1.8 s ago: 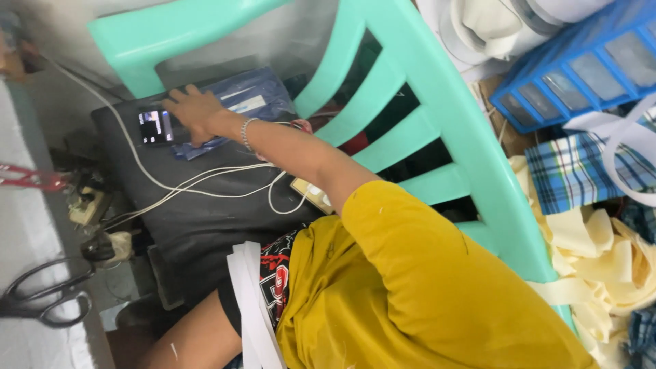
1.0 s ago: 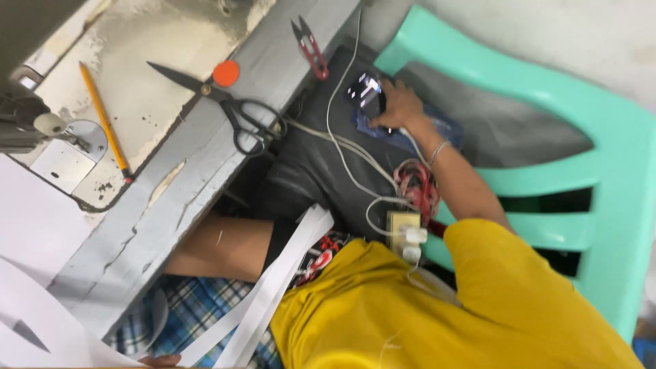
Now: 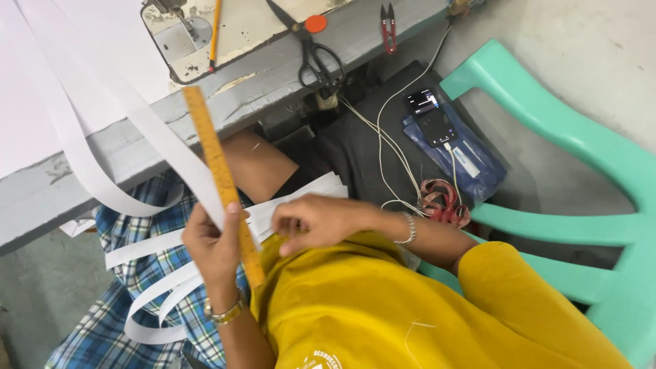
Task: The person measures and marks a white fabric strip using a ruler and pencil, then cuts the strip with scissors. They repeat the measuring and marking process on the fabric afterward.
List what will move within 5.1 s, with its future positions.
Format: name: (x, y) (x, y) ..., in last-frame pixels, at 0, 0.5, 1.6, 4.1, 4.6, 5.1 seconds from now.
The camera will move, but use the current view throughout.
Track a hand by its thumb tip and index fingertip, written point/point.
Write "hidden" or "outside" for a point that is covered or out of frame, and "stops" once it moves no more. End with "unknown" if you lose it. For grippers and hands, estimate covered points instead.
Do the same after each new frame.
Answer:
yellow-orange ruler: (222, 184) (221, 176) (229, 125) hidden hidden (229, 11)
white fabric strip: (159, 133) (126, 134) (151, 118) hidden hidden hidden
left hand: (232, 201)/(233, 210) (171, 161)/(165, 149) (142, 78)/(126, 76) (174, 90)/(155, 95) (185, 77)/(172, 85) (168, 99)/(167, 97)
right hand: (283, 247)/(279, 229) (241, 239)/(248, 243) (262, 172)/(260, 168) unknown

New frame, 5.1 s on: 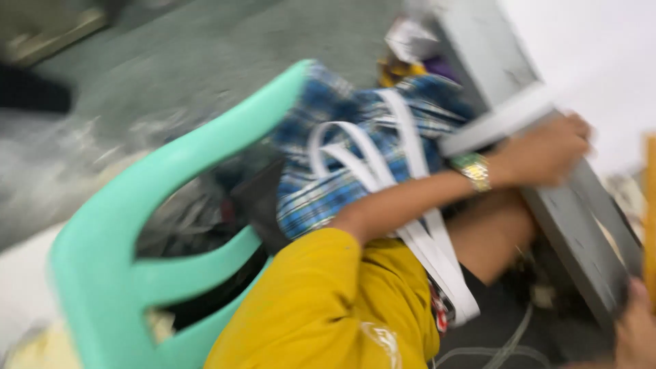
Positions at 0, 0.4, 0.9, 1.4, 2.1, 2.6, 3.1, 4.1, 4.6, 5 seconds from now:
yellow-orange ruler: (650, 210) (609, 232) (609, 234) (603, 229) (602, 228) (604, 224) (605, 221) (616, 221) stops
left hand: (567, 163)/(571, 164) (567, 157)/(577, 143) (572, 164)/(580, 150) (564, 171)/(567, 148) (560, 172)/(571, 160) (557, 171)/(573, 158) (555, 172)/(570, 158) (563, 175)/(577, 157) stops
right hand: (638, 284)/(626, 281) (614, 280)/(633, 275) (608, 274)/(631, 268) (613, 274)/(622, 272) (613, 273)/(621, 270) (626, 270)/(630, 266) (631, 266)/(632, 267) outside outside outside

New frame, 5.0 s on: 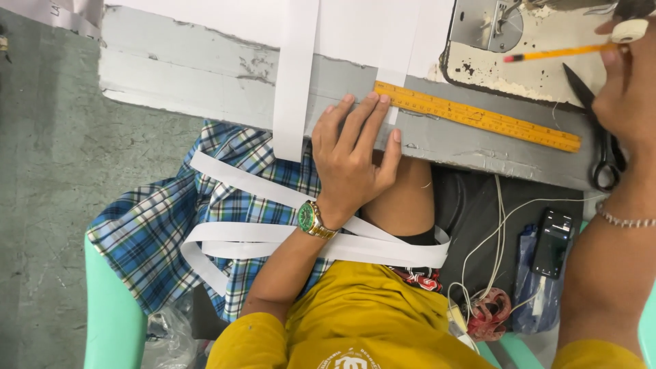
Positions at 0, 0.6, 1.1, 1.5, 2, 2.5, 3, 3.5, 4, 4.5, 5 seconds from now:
yellow pencil with red eraser: (566, 52) (442, 147) (435, 143) (439, 138) (491, 137) (524, 66) (497, 75) (494, 72) (500, 112) (481, 134) (579, 237)
left hand: (394, 131)/(386, 101) (391, 131)/(383, 100) (390, 130)/(381, 99) (391, 130)/(380, 101) (390, 131)/(379, 101) (390, 131)/(380, 101) (390, 131)/(380, 101) (390, 131)/(380, 101) (392, 130)/(381, 98) (394, 136)/(382, 109) (389, 148)/(379, 125)
right hand: (607, 51)/(604, 38) (442, 115)/(439, 109) (435, 110)/(431, 109) (436, 112)/(431, 106) (437, 98)/(425, 78) (432, 67)/(421, 74) (414, 76)/(406, 85) (409, 77)/(403, 86) (429, 68)/(410, 77) (431, 74)/(409, 74) (539, 184)/(548, 158)

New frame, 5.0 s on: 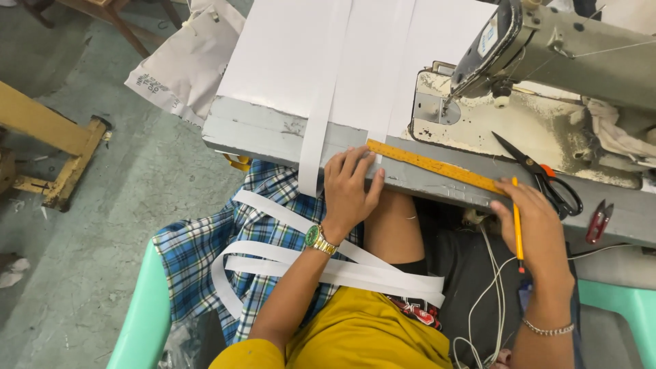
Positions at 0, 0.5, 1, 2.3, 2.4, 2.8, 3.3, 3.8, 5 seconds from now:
yellow-orange ruler: (443, 169) (438, 170) (409, 161) (398, 130) (399, 128) (398, 124) (398, 120) (398, 122) (391, 117)
yellow pencil with red eraser: (518, 225) (515, 262) (435, 250) (423, 210) stops
left hand: (380, 170)/(373, 157) (388, 180)/(382, 164) (402, 188)/(400, 168) (397, 152)/(397, 139) (396, 147)/(395, 138) (396, 158)/(399, 136) (395, 161)/(400, 127) (398, 160)/(399, 127) (402, 152)/(380, 144)
right hand: (494, 204)/(496, 186) (487, 227)/(490, 224) (410, 221)/(421, 214) (397, 193)/(411, 194) stops

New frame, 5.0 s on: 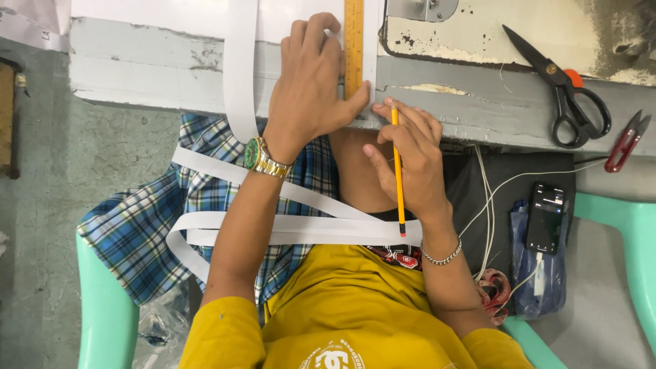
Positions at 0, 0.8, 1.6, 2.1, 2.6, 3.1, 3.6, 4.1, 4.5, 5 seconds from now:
yellow-orange ruler: (354, 21) outside (347, 49) (351, 58) (362, 61) stops
left hand: (368, 82)/(335, 73) (306, 24)/(310, 16) outside (362, 89)/(351, 35) (364, 86)/(361, 34) (363, 91)/(361, 35) (363, 91)/(362, 32) (362, 90)/(363, 32) (361, 88)/(363, 32) (365, 87)/(363, 27)

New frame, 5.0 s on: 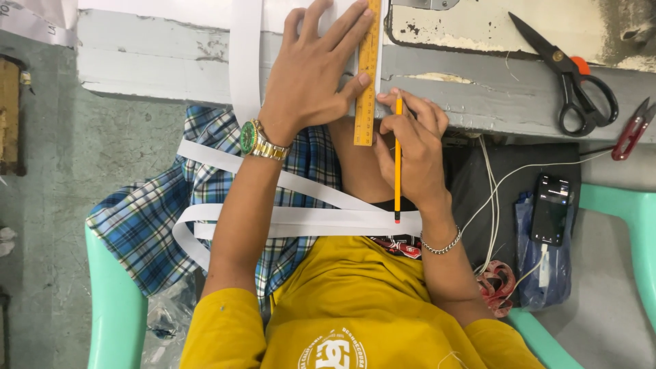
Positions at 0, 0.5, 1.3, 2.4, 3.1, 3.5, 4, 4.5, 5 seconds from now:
left hand: (371, 74)/(369, 11) (369, 70)/(368, 13) (370, 79)/(367, 22) (382, 88)/(367, 29) stops

